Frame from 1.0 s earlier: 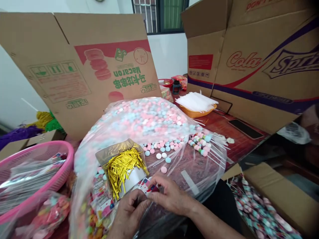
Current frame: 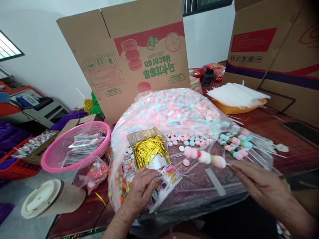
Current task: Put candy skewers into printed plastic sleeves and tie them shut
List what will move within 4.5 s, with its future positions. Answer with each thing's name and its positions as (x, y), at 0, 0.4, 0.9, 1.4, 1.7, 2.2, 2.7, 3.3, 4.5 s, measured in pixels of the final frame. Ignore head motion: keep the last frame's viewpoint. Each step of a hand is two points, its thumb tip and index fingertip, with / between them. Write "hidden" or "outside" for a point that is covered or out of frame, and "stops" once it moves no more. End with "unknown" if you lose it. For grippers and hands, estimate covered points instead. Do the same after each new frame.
pink and white candy skewer: (205, 157) (193, 181) (196, 182) (198, 179) (199, 185) (199, 185) (199, 186) (202, 191) (206, 186)
left hand: (157, 180)/(162, 177) (156, 183)/(161, 184) (156, 181)/(159, 192) (154, 185)/(158, 196) (156, 183)/(160, 191) (154, 187)/(160, 194) (154, 187)/(161, 193) (163, 188)/(161, 199) (162, 189)/(169, 184)
right hand: (234, 171)/(227, 165) (227, 181)/(215, 181) (233, 183)/(220, 182) (238, 183)/(225, 180) (238, 188)/(224, 186) (236, 190)/(225, 188) (237, 193)/(224, 189) (234, 200)/(223, 197) (243, 202)/(231, 193)

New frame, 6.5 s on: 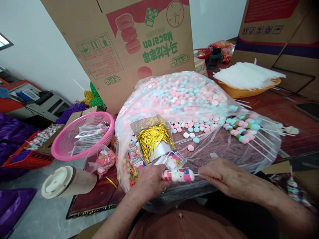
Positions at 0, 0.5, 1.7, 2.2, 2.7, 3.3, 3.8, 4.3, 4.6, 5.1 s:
pink and white candy skewer: (172, 175) (172, 175) (162, 191) (151, 198) (155, 183) (143, 182) (145, 180) (146, 186) (148, 186) (149, 191)
printed plastic sleeve: (172, 175) (173, 174) (162, 191) (151, 198) (155, 183) (143, 182) (145, 180) (146, 186) (148, 186) (149, 191)
gold twist tie: hidden hidden hidden hidden hidden (157, 144) (156, 149) (148, 163) (150, 166) (150, 166)
left hand: (172, 181)/(165, 178) (186, 185)/(175, 180) (165, 170)/(167, 176) (162, 178)/(165, 188) (152, 178)/(156, 178) (144, 163)/(146, 163) (146, 161)/(147, 161) (149, 167)/(150, 174) (147, 168)/(151, 176) (149, 168)/(150, 166)
right hand: (204, 176)/(210, 186) (198, 169)/(199, 175) (163, 170)/(167, 177) (163, 175)/(153, 173) (157, 164)/(164, 174) (159, 145)/(160, 149) (156, 150)/(161, 152) (148, 167)/(156, 173) (149, 170)/(153, 172) (151, 169)/(157, 177)

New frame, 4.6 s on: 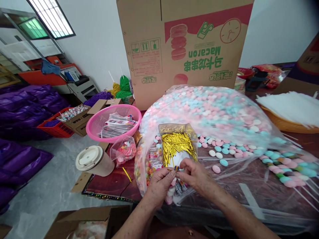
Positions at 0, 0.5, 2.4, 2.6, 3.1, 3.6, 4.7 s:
pink and blue candy skewer: hidden hidden (293, 171) (293, 171) (293, 171) (288, 169) (244, 189)
printed plastic sleeve: hidden hidden (191, 177) (190, 173) (199, 172) (199, 170) (203, 176)
left hand: (175, 171)/(175, 181) (179, 172)/(176, 171) (185, 173)/(186, 176) (188, 176)/(188, 179) (203, 182)/(198, 183) (192, 171)/(194, 174) (195, 173)/(195, 176)
right hand: (175, 174)/(177, 178) (179, 174)/(183, 184) (263, 194)/(258, 188) (200, 176)/(197, 174) (209, 175)/(208, 179) (302, 182)/(296, 189) (283, 205)/(261, 202)

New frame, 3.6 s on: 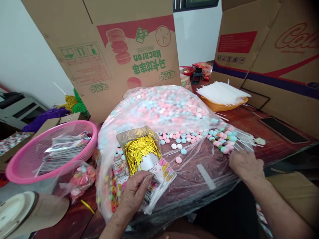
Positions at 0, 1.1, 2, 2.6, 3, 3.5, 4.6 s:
pink and blue candy skewer: (219, 145) (188, 180) (189, 184) (176, 192) (172, 194) (175, 193) (143, 189)
printed plastic sleeve: (158, 174) (160, 180) (158, 181) (164, 191) (162, 193) (166, 191) (143, 183)
left hand: (150, 179)/(154, 180) (151, 181)/(154, 182) (148, 186)/(153, 183) (175, 204)/(164, 187) (176, 210)/(162, 200) (185, 211)/(173, 184) (125, 162)/(136, 164)
right hand: (229, 152)/(228, 158) (216, 179)/(205, 183) (218, 187)/(209, 187) (203, 188)/(197, 195) (201, 186)/(195, 192) (202, 186)/(193, 188) (161, 200)/(163, 214)

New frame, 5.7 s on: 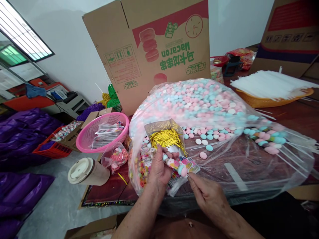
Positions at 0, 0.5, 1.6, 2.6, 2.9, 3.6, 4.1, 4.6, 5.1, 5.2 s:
pink and blue candy skewer: (175, 165) (165, 156) (174, 180) (164, 192) (140, 185) (153, 181) (157, 191) (160, 192) (158, 196) (158, 194)
printed plastic sleeve: (174, 164) (165, 156) (174, 180) (164, 192) (140, 185) (153, 181) (157, 191) (160, 192) (158, 196) (158, 194)
gold twist tie: hidden hidden hidden hidden hidden (157, 164) (156, 174) (161, 171) (160, 175) (160, 172)
left hand: (160, 144)/(167, 151) (173, 150)/(177, 162) (182, 177)/(183, 184) (162, 186)/(165, 186) (143, 166)/(143, 169) (157, 164)/(158, 166) (162, 171)/(162, 175) (160, 172)/(164, 173) (158, 177)/(160, 166) (159, 175)/(160, 167)
right hand: (189, 180)/(183, 181) (184, 177)/(180, 183) (183, 171)/(183, 171) (168, 176)/(177, 188) (165, 155)/(166, 158) (160, 165)/(162, 169) (159, 173)/(166, 179) (161, 171)/(165, 175) (158, 177)/(163, 185) (158, 174)/(160, 179)

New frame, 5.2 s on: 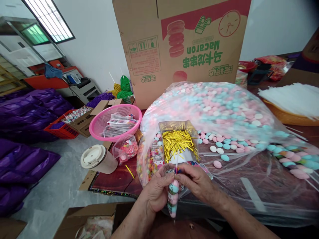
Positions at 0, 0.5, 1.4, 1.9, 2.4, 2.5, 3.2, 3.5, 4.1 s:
gold twist tie: (176, 174) (178, 175) (180, 170) (184, 172) (183, 170) (183, 170) (177, 170) (173, 170) (184, 175)
left hand: (176, 176)/(174, 168) (178, 176)/(176, 168) (179, 169)/(176, 170) (180, 172)/(175, 170) (180, 171)/(176, 170) (180, 171)/(175, 170) (177, 170)/(173, 168) (176, 167)/(174, 168) (180, 172)/(177, 172)
right hand: (175, 176)/(175, 181) (176, 176)/(183, 185) (185, 169)/(181, 173) (181, 174)/(179, 177) (180, 175)/(180, 178) (181, 175)/(183, 177) (177, 173)/(177, 178) (185, 172)/(186, 178) (183, 177)/(185, 182)

